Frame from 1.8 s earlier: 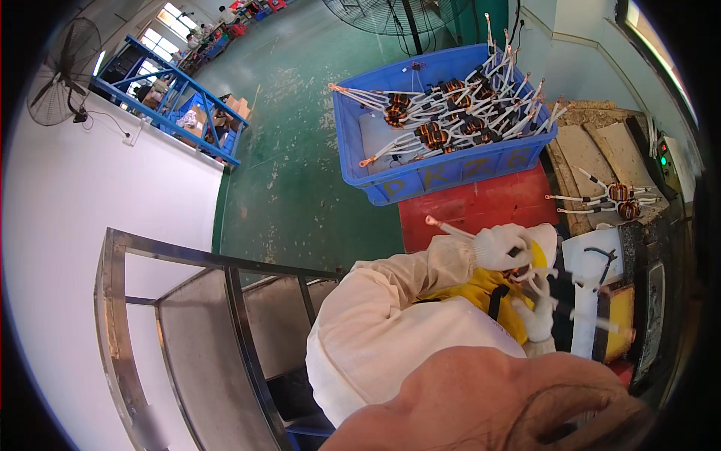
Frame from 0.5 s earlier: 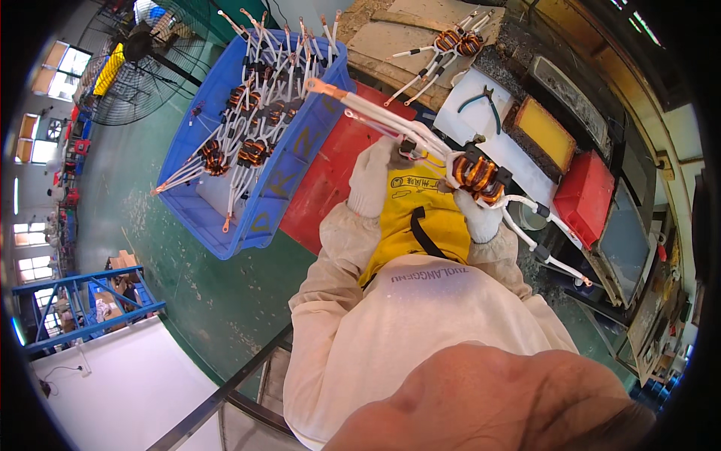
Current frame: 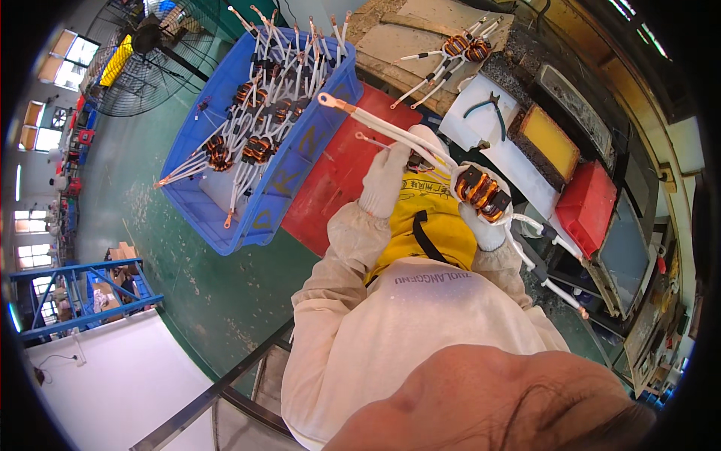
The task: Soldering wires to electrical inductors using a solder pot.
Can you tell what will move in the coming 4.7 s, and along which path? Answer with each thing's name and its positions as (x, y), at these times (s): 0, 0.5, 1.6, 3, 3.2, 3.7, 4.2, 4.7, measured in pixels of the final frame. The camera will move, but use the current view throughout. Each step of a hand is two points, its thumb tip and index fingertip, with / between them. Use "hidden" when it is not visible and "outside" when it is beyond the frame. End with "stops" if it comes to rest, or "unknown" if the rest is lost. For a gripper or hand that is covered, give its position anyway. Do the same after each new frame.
copper toroidal inductor with white leads: (481, 192) (484, 183) (489, 194) (523, 189) (524, 187) (596, 179) (606, 190) (600, 183)
left hand: (401, 150)/(403, 151) (426, 156)/(430, 152) (397, 145)/(412, 139) (424, 152)/(442, 163) (426, 152)/(444, 160) (414, 170)/(429, 176) (403, 178)/(422, 183) (404, 178)/(423, 183)
right hand: (456, 203)/(470, 170) (461, 201)/(469, 181) (466, 209)/(485, 181) (505, 202)/(516, 183) (507, 201)/(518, 183) (582, 188)/(592, 180) (595, 193)/(601, 190) (591, 186)/(597, 184)

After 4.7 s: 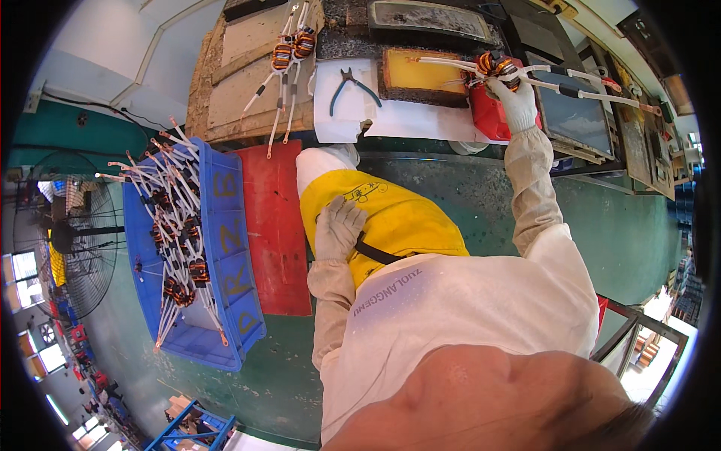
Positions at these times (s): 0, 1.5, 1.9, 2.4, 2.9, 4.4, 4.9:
copper toroidal inductor with white leads: (497, 69) (514, 57) (512, 54) (503, 46) (508, 44) stops
left hand: (321, 208)/(340, 199) (281, 233)/(264, 229) (281, 233)/(264, 229) (281, 229)/(265, 226) (284, 225)/(267, 222) unknown
right hand: (490, 80)/(495, 72) (512, 59)/(514, 59) (508, 55)/(511, 57) (504, 51)/(506, 49) (506, 48)/(506, 48) stops

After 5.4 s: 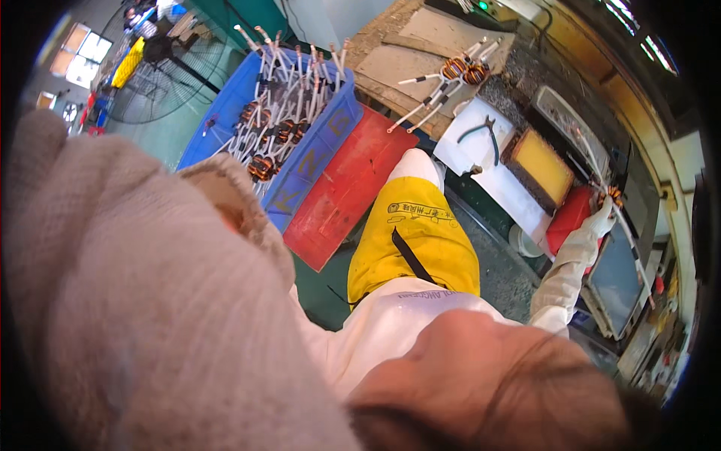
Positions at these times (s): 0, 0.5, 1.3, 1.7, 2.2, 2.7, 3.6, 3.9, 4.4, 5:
left hand: (287, 275)/(303, 252) (417, 252)/(476, 209) (493, 193)/(516, 145) (497, 234)/(511, 195) (471, 256)/(458, 225) (358, 185)/(355, 175) (352, 194)/(345, 179) (353, 194)/(345, 180) stops

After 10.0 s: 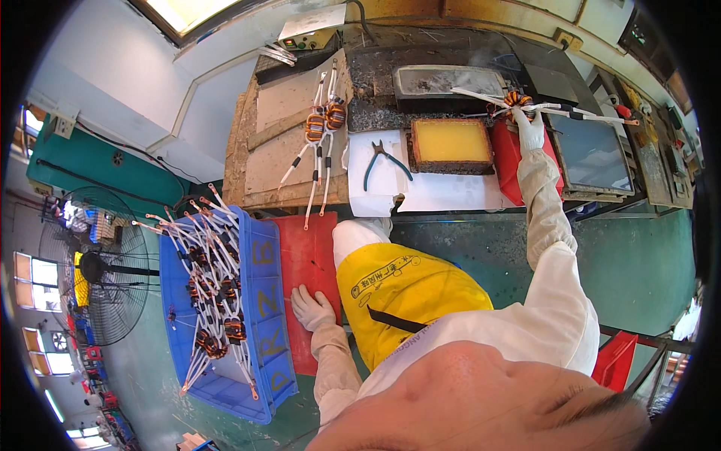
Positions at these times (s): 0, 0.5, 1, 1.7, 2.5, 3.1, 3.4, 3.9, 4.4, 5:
copper toroidal inductor with white leads: (517, 103) (519, 103) (523, 104) (540, 104) (536, 102) (537, 103) (537, 102) (539, 103) (540, 104) (508, 68)
right hand: (513, 107)/(520, 105) (517, 107)/(521, 106) (523, 107)/(523, 105) (534, 107)/(541, 101) (528, 106)/(538, 102) (529, 106)/(538, 101) (530, 107)/(541, 104) (532, 107)/(541, 105) (534, 108)/(542, 103) (500, 75)/(509, 67)

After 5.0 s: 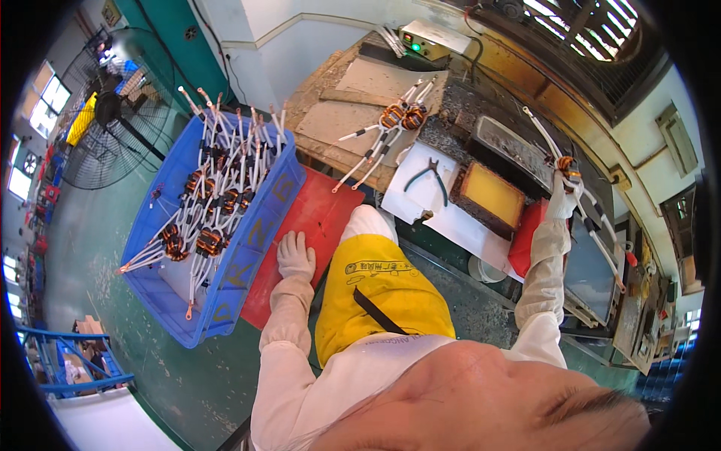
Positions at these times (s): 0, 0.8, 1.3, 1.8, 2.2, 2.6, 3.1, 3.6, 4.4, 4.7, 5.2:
copper toroidal inductor with white leads: (567, 169) (382, 101) (369, 113) (362, 124) (360, 125) (356, 120) (354, 123) (353, 124) (347, 125) (349, 126) (353, 123)
right hand: (558, 171)/(568, 169) (381, 98)/(377, 95) (364, 117)/(361, 114) (366, 137)/(364, 126) (363, 141)/(365, 130) (352, 129)/(355, 118) (349, 135)/(355, 124) (344, 141)/(349, 128) (335, 133)/(353, 124) (340, 134)/(355, 126) (346, 139)/(349, 122)

